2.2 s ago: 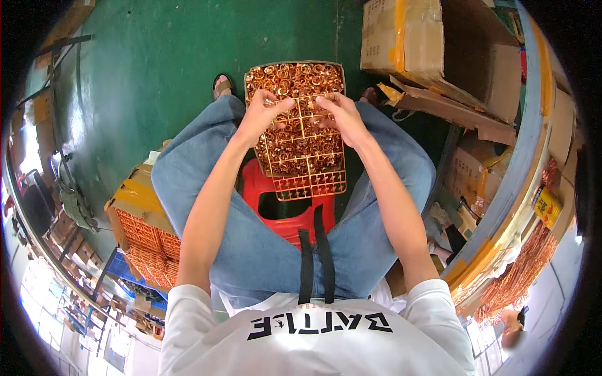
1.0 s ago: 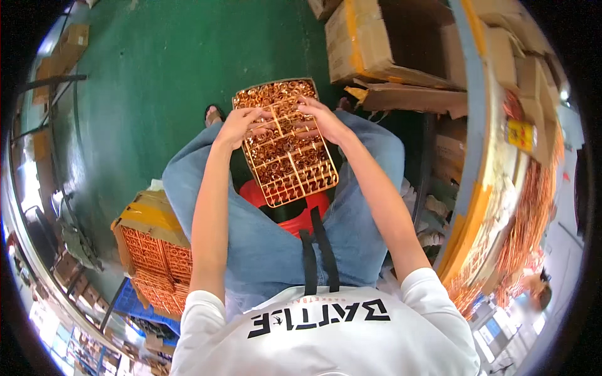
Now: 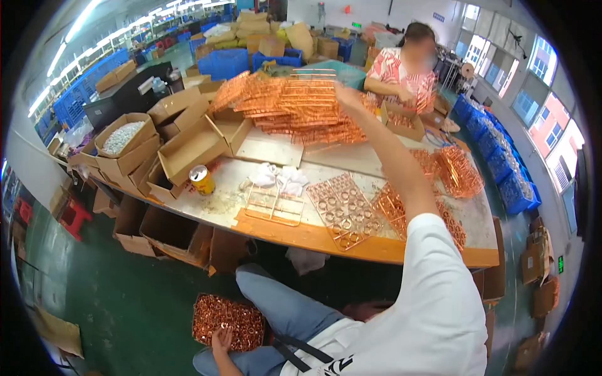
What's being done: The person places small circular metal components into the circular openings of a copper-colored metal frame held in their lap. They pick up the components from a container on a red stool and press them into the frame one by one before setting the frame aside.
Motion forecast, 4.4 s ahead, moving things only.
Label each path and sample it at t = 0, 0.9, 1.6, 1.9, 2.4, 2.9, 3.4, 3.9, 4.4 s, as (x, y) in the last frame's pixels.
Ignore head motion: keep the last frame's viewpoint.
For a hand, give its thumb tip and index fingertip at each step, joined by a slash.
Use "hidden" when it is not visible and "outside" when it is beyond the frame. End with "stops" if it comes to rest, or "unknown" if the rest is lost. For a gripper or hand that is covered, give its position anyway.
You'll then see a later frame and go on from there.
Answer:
copper-colored grid frame: (343, 211) (339, 193) (228, 323) (211, 332) (210, 329) (211, 324) (218, 325) (224, 325) (226, 320)
left hand: (216, 334)/(220, 333) (257, 290)/(258, 287) (245, 348)/(228, 339) (230, 352)/(212, 348) (230, 344)/(217, 344) (228, 339)/(217, 339) (234, 338)/(226, 341) (240, 341)/(232, 345) (244, 334)/(235, 335)
right hand: (324, 86)/(331, 87) (349, 183)/(352, 174) (231, 315)/(230, 313) (230, 332)/(226, 332) (234, 332)/(231, 329) (233, 325)/(229, 323) (237, 319)/(233, 311) (242, 326)/(237, 322) (245, 308)/(244, 303)

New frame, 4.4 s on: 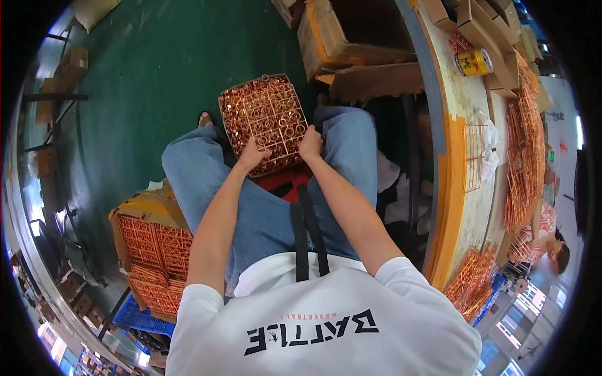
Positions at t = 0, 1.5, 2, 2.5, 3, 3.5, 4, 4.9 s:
copper-colored grid frame: (275, 122) (257, 126) (258, 124) (264, 118) (274, 122) (274, 121) (273, 126) (291, 142)
left hand: (270, 152)/(261, 141) (258, 138)/(258, 132) (256, 141)/(255, 134) (255, 134)/(249, 128) (264, 136)/(258, 127) (264, 134)/(260, 128) (263, 138)/(256, 133) (282, 149)/(277, 147)
right hand: (305, 139)/(308, 134) (289, 140)/(296, 131) (282, 145)/(287, 140) (278, 134)/(281, 130) (285, 128)/(283, 130) (289, 137)/(285, 131) (290, 133)/(285, 133) (305, 153)/(305, 147)

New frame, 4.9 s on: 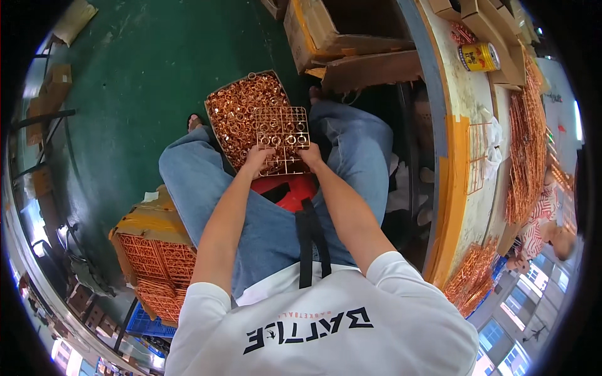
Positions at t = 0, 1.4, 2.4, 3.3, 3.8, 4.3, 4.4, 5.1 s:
copper-colored grid frame: (283, 141) (305, 129) (256, 140) (252, 124) (251, 130) (253, 134) (253, 140) (258, 140)
left hand: (274, 151)/(269, 148) (295, 146)/(296, 138) (247, 144)/(237, 139) (225, 127)/(233, 125) (232, 127)/(230, 123) (240, 130)/(235, 129) (239, 128)/(234, 129) (242, 134)/(241, 131)
right hand: (299, 151)/(298, 144) (317, 130)/(314, 131) (267, 135)/(269, 130) (266, 127)/(271, 115) (262, 126)/(259, 111) (262, 122)/(263, 120) (261, 121)/(263, 120) (267, 123)/(266, 125)

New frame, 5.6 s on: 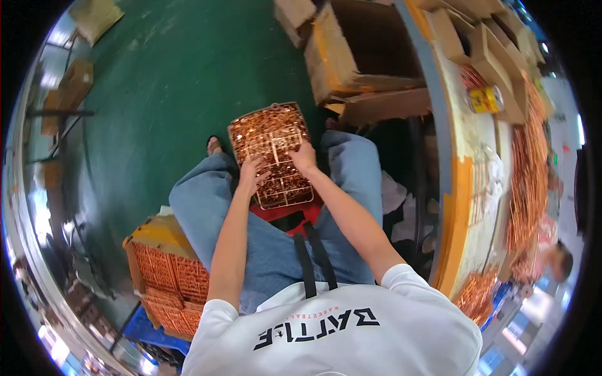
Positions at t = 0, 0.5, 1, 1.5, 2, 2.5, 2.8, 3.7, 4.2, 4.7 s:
copper-colored grid frame: (277, 167) (266, 160) (528, 210) hidden hidden hidden hidden hidden hidden hidden
copper-colored grid frame: hidden (488, 285) (488, 285) (488, 285) (485, 277) (490, 306) (377, 210) (265, 153) (269, 163) (271, 160)
left hand: (257, 160)/(260, 157) (229, 142)/(241, 137) (350, 187)/(347, 184) (310, 196)/(301, 192) (414, 250)/(411, 245) (454, 246)/(445, 244) (320, 219)/(314, 183) (256, 168)/(250, 164) (262, 166)/(254, 159) (258, 168)/(256, 164)
right hand: (287, 151)/(293, 148) (287, 159)/(286, 158) (525, 231)/(521, 231) (480, 272)/(494, 269) (473, 272)/(482, 272) (439, 326)/(463, 316) (360, 254)/(366, 222) (283, 159)/(281, 154) (282, 162)/(288, 159) (286, 163)/(289, 155)

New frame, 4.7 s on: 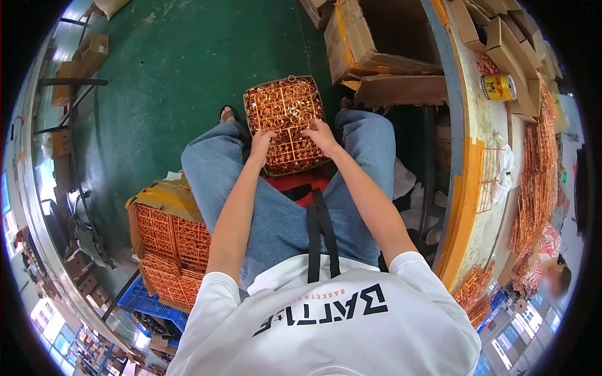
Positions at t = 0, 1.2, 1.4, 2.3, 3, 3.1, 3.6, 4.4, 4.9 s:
copper-colored grid frame: (288, 127) (283, 151) (284, 163) (285, 159) (284, 154) (289, 150) (291, 141) (289, 149) (287, 146)
left hand: (274, 135)/(272, 131) (273, 153)/(266, 146) (272, 165)/(266, 159) (271, 144)/(271, 144) (274, 137)/(271, 136) (278, 134)/(273, 133) (278, 128)/(278, 127) (277, 119)/(276, 114) (274, 117)/(267, 118)
right hand: (303, 132)/(306, 125) (291, 144)/(294, 146) (294, 158)/(297, 157) (301, 132)/(300, 133) (295, 128)/(297, 133) (295, 125)/(298, 130) (301, 124)/(302, 121) (303, 114)/(301, 116) (300, 110)/(298, 118)

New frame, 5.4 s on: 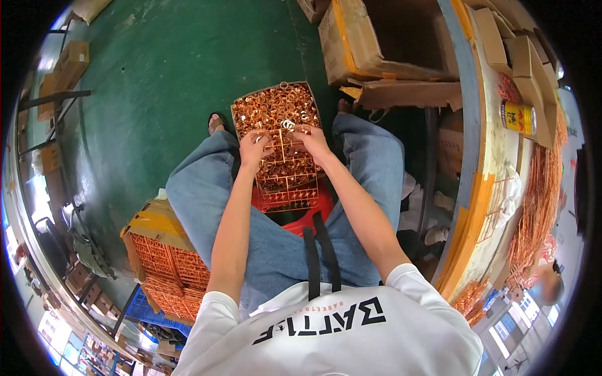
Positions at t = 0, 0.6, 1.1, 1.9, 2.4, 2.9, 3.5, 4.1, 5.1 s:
copper-colored grid frame: (285, 169) (289, 169) (536, 239) hidden hidden hidden hidden hidden hidden
copper-colored grid frame: hidden (469, 285) (469, 285) (468, 286) (457, 243) (255, 133) (269, 107) (270, 108) (268, 93)
left hand: (270, 137)/(267, 130) (251, 150)/(263, 137) (426, 200)/(430, 176) (252, 144)/(243, 137) (411, 306)/(421, 264) (260, 194)/(241, 168) (269, 148)/(253, 136) (269, 143)/(254, 133) (255, 119)/(248, 111)
right hand: (295, 132)/(294, 129) (339, 146)/(334, 125) (537, 260)/(537, 251) (466, 305)/(476, 301) (461, 309)/(464, 294) (305, 180)/(297, 172) (299, 137)/(303, 136) (296, 129)/(294, 126) (289, 112)/(290, 95)

